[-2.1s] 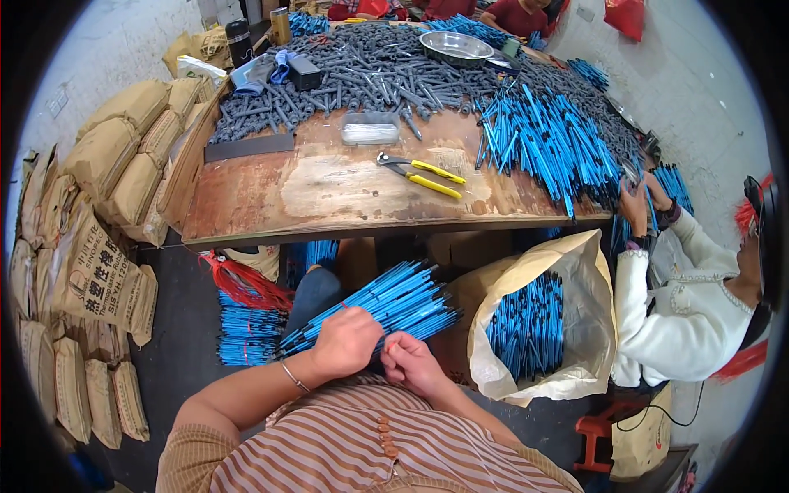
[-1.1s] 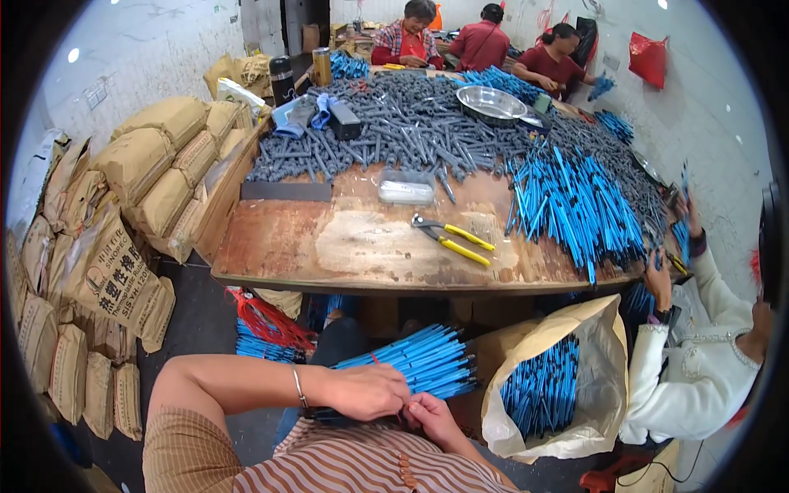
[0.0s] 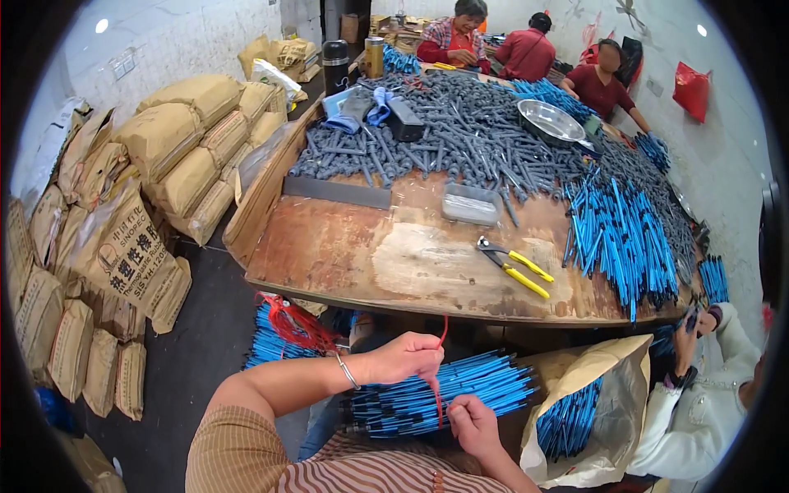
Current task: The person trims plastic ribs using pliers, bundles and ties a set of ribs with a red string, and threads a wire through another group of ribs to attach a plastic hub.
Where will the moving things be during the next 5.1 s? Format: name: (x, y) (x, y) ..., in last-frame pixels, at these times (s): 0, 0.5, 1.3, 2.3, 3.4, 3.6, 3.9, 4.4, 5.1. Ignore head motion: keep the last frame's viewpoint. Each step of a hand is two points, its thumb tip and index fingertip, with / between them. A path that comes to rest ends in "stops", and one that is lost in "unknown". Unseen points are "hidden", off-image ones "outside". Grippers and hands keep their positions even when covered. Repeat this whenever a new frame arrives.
large bundle of blue ribs: (438, 394) (431, 392) (440, 394) (464, 389) (462, 392) (464, 391) (467, 392) (464, 399) (475, 398)
red string: (436, 392) (428, 389) (451, 402) (439, 385) (442, 388) (438, 391) (436, 405) (438, 412) (439, 420)
left hand: (442, 354)/(429, 366) (432, 350)/(423, 361) (457, 394)/(458, 355) (436, 421)/(439, 423) (441, 397)/(425, 405) (443, 395)/(427, 402) (440, 394)/(425, 400) (434, 396)/(423, 400) (441, 407)/(438, 406)
right hand: (449, 410)/(446, 412) (443, 415)/(444, 414) (440, 397)/(436, 398) (453, 409)/(445, 408) (455, 430)/(443, 430) (446, 412)/(434, 420) (443, 421)/(442, 422) (439, 439)/(440, 438) (447, 409)/(452, 400)

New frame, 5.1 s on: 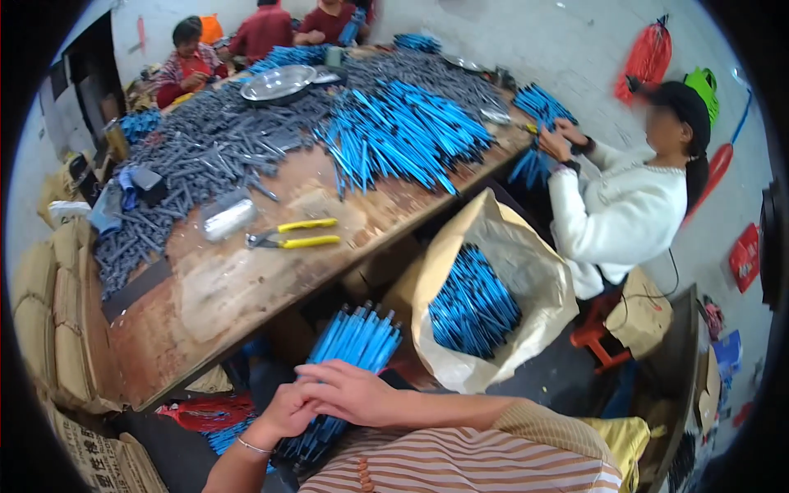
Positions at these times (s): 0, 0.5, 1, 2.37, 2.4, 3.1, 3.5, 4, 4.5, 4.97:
large bundle of blue ribs: (339, 376) (332, 400) (313, 401) (320, 403) (320, 403) (327, 402) (248, 316) (108, 252) (111, 217) (135, 301)
red string: (334, 416) (333, 427) (311, 414) (320, 408) (318, 408) (335, 424) (268, 411) (126, 322) (134, 295) (159, 367)
left hand: (325, 402)/(324, 402) (330, 413)/(330, 416) (316, 406)/(317, 404) (310, 400)/(308, 404) (308, 400)/(304, 404) (347, 405)/(320, 365) (278, 399)/(154, 314) (118, 315)/(83, 265) (117, 289)/(78, 263) (126, 395)/(83, 318)
right hand: (316, 406)/(312, 396) (352, 421)/(353, 420) (327, 395)/(314, 384) (331, 388)/(331, 385) (334, 390)/(334, 387) (360, 427)/(346, 405) (289, 405)/(264, 330) (163, 326)/(143, 252) (150, 309)/(141, 282) (168, 364)/(148, 345)

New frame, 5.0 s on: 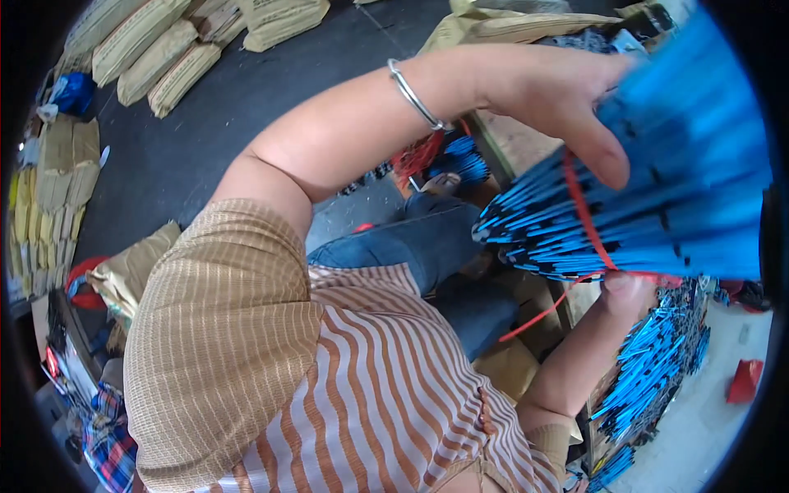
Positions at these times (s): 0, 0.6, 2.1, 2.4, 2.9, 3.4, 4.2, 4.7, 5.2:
large bundle of blue ribs: (641, 197) (254, 171) (316, 140) (363, 92) (390, 91) (390, 91) hidden hidden hidden
red string: (589, 228) (262, 180) (326, 140) (375, 90) (397, 97) (397, 97) hidden hidden hidden
small bunch of blue ribs: hidden hidden hidden hidden hidden hidden (643, 323) (652, 317) (711, 295)
left hand: (599, 204)/(647, 114) (242, 174)/(251, 172) (322, 143)/(292, 150) (372, 93)/(334, 97) (357, 173)/(354, 179) (345, 192)/(345, 195) (579, 253)/(599, 243) (577, 238)/(588, 226) (642, 209)/(644, 203)
right hand: (595, 250)/(606, 210) (458, 120)/(485, 80) (454, 132)/(487, 87) (454, 136)/(490, 93) (452, 128)/(486, 92) (463, 127)/(481, 90) (646, 324)/(643, 324) (642, 317)/(641, 318) (701, 315)/(698, 317)

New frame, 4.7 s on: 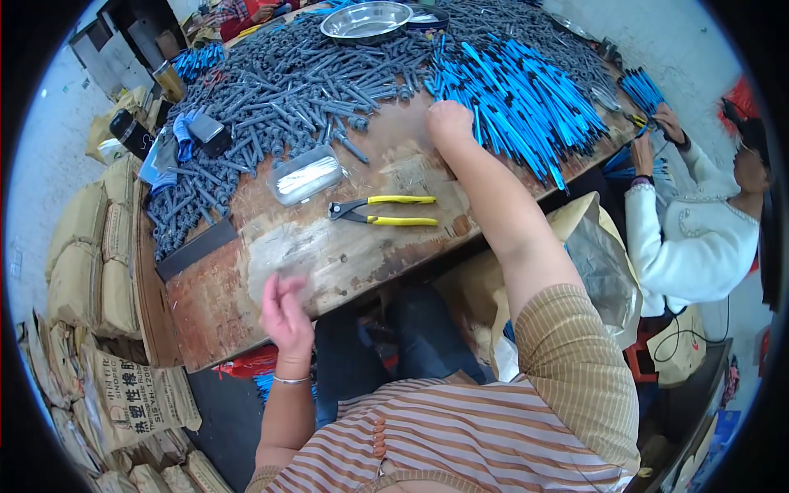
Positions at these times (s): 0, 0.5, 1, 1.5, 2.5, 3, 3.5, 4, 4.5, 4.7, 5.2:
small bunch of blue ribs: (440, 99) (300, 98) (301, 237) (324, 265) (333, 266) (327, 277) (338, 268) (329, 269) (342, 262) (331, 262) (317, 286)
left hand: (287, 293)/(278, 276) (228, 249)/(231, 231) (288, 221)/(289, 198) (302, 234)/(301, 217) (310, 244)/(316, 233) (305, 248)/(312, 233) (311, 242)/(314, 228) (301, 254)/(304, 242) (311, 239)/(319, 221) (302, 249)/(310, 228) (311, 285)/(314, 264)
right hand: (439, 115)/(442, 115) (337, 105)/(347, 106) (347, 239)/(357, 231) (387, 241)/(388, 234) (499, 117)/(506, 114) (409, 164)/(413, 168) (377, 246)/(390, 234) (461, 115)/(459, 109) (372, 247)/(374, 244) (377, 265)/(359, 250) (437, 108)/(446, 107)

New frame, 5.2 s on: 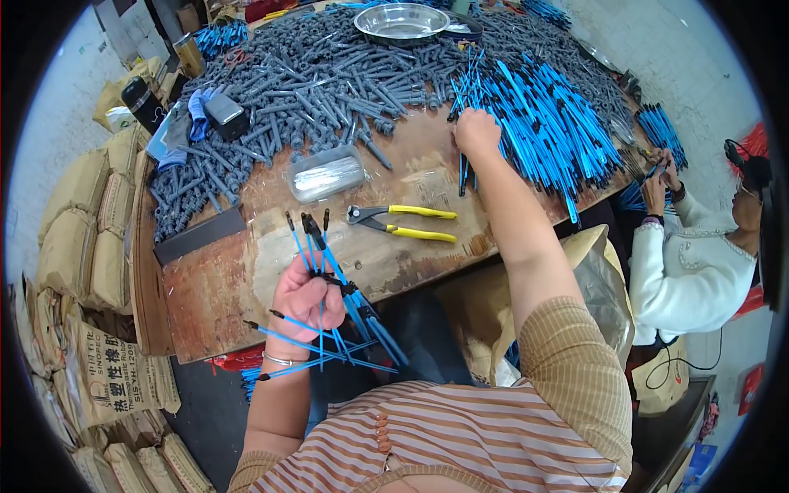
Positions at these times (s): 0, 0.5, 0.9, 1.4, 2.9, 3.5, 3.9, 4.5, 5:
small bunch of blue ribs: (330, 290) (318, 282) (323, 261) (327, 274) (306, 294) (327, 279) (328, 298) (328, 290) (329, 286)
left hand: (324, 288)/(329, 267) (305, 256)/(313, 243) (306, 229)/(313, 223) (309, 267)/(316, 245) (285, 270)/(293, 254) (297, 269)/(302, 245) (325, 296)/(329, 270) (310, 271)/(317, 259) (293, 255)/(302, 244)
right hand: (460, 119)/(469, 119) (439, 196)/(428, 207) (387, 264)/(390, 263) (443, 106)/(449, 101) (414, 107)/(408, 95) (423, 167)/(435, 165) (465, 162)/(472, 165) (417, 152)/(430, 149) (399, 284)/(394, 271)

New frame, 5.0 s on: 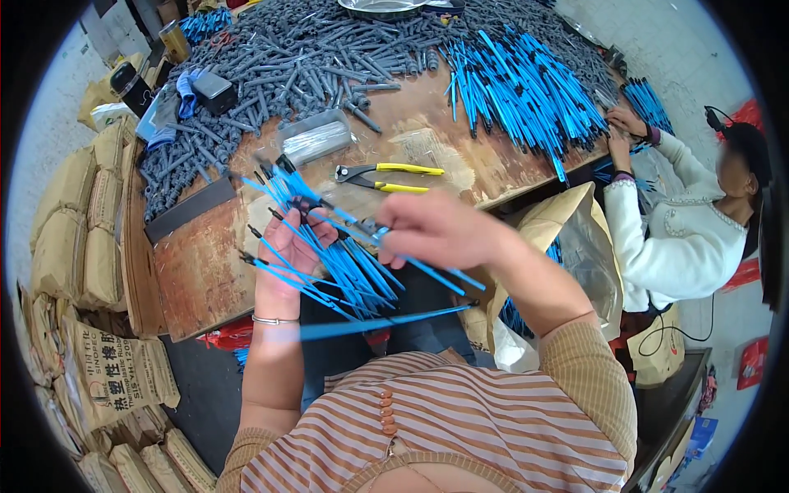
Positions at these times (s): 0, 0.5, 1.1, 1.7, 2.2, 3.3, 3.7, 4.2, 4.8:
small bunch of blue ribs: (323, 240) (336, 231) (329, 237) (336, 245) (307, 280) (297, 278) (304, 289) (308, 293) (303, 284)
thin metal wire: hidden hidden hidden hidden hidden hidden (292, 220) (310, 250) (315, 236)
left hand: (286, 214)/(295, 203) (298, 213)/(313, 191) (312, 231)/(317, 210) (324, 234)/(332, 214) (311, 260)/(307, 240) (304, 271)/(306, 258) (309, 281)/(310, 265) (313, 282)/(313, 266) (310, 274)/(311, 259)
right hand: (392, 231)/(387, 220) (381, 239)/(382, 223) (459, 71)/(464, 71) (376, 246)/(377, 237) (363, 253)/(357, 233) (324, 126)/(324, 124) (292, 188)/(290, 198) (327, 249)/(317, 243) (334, 238)/(320, 231)

